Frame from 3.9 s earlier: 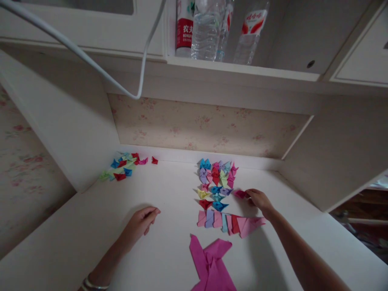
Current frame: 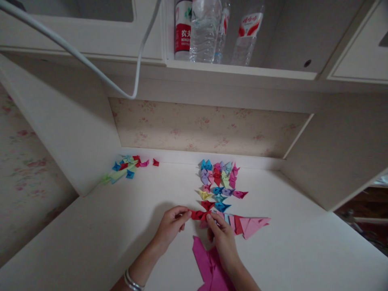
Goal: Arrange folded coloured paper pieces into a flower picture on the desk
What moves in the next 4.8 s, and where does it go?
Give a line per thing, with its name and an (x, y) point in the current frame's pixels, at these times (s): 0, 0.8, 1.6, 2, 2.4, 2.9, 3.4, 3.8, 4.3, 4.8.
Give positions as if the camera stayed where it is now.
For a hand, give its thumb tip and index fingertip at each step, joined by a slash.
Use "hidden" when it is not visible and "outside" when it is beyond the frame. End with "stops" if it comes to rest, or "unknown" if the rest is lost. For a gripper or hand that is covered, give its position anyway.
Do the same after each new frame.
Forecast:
red paper boat: (198, 215) (199, 216) (236, 194) (234, 200) (230, 201) stops
left hand: (193, 212)/(192, 214) (194, 212)/(192, 208) (229, 192)/(231, 194) (228, 197)/(231, 199) (226, 197)/(225, 198) (220, 195)/(219, 199) (162, 213)/(154, 226) (161, 216)/(153, 226) (161, 216)/(163, 223) (163, 217)/(161, 227)
right hand: (208, 215)/(204, 221) (209, 214)/(204, 219) (204, 219)/(199, 227) (204, 220)/(199, 224) (203, 222)/(198, 226) (206, 218)/(200, 224) (206, 221)/(202, 222) (167, 198)/(165, 202) (127, 180)/(128, 175) (134, 179)/(133, 180)

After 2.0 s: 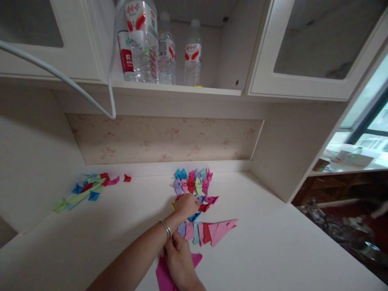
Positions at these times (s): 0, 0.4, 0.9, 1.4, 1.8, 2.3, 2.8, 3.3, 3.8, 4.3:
blue paper boat: (93, 196) (93, 196) (93, 196) (93, 196) (93, 196) (92, 197) (92, 201) (143, 221) (163, 227) (161, 228)
left hand: (195, 205)/(199, 207) (195, 206)/(195, 207) (186, 205)/(186, 209) (120, 237)/(109, 254) (120, 241)/(108, 254) (121, 240)/(123, 248) (123, 241)/(119, 254) (121, 232)/(125, 242) (153, 226)/(157, 226) (151, 229)/(155, 228)
right hand: (165, 236)/(160, 241) (165, 237)/(160, 244) (168, 233)/(163, 241) (167, 236)/(166, 238) (129, 217)/(128, 223) (86, 203)/(89, 198) (94, 201)/(93, 203) (146, 219)/(147, 220) (167, 225)/(168, 221) (164, 229)/(164, 231)

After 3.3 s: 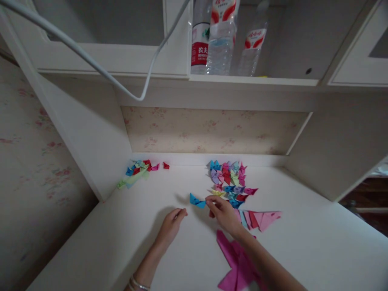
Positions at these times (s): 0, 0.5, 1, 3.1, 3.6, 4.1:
blue paper boat: (198, 202) (216, 209) (214, 210) (213, 210) (213, 210) (221, 216)
left hand: (187, 209)/(188, 217) (213, 207)/(212, 208) (212, 209)/(211, 210) (212, 209)/(210, 211) (211, 209)/(209, 213) (218, 216)/(219, 220)
right hand: (208, 200)/(205, 201) (228, 208)/(224, 204) (225, 210)/(222, 212) (225, 210)/(224, 216) (226, 210)/(224, 215) (234, 207)/(231, 213)

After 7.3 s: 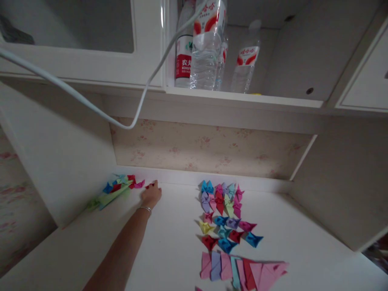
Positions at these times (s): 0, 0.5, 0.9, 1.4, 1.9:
red paper boat: (150, 186) (155, 182) (164, 216) outside (186, 283)
left hand: (159, 188)/(156, 182) (159, 188)/(160, 188) (164, 218)/(161, 225) (177, 276)/(173, 275) (180, 266)/(181, 260)

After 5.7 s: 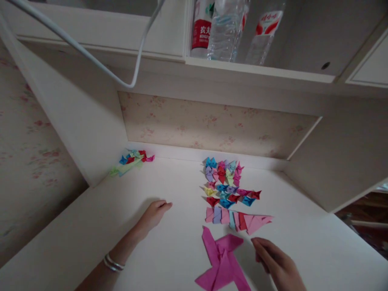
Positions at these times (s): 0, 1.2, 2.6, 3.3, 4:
magenta paper boat: (150, 158) (152, 155) (202, 210) (268, 202) (255, 204)
right hand: (254, 243)/(250, 243) (147, 161)/(148, 161) (211, 212)/(207, 214) (275, 203)/(271, 204) (265, 204)/(259, 204)

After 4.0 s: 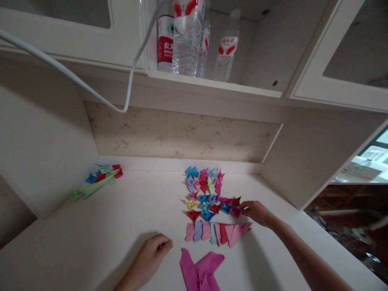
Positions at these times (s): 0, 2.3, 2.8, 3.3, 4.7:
red paper boat: (118, 173) (118, 173) (120, 172) (128, 181) (173, 242)
left hand: (173, 241)/(171, 253) (116, 180)/(121, 179) (115, 181)/(122, 176) (122, 186)/(124, 184) (163, 238)/(164, 236)

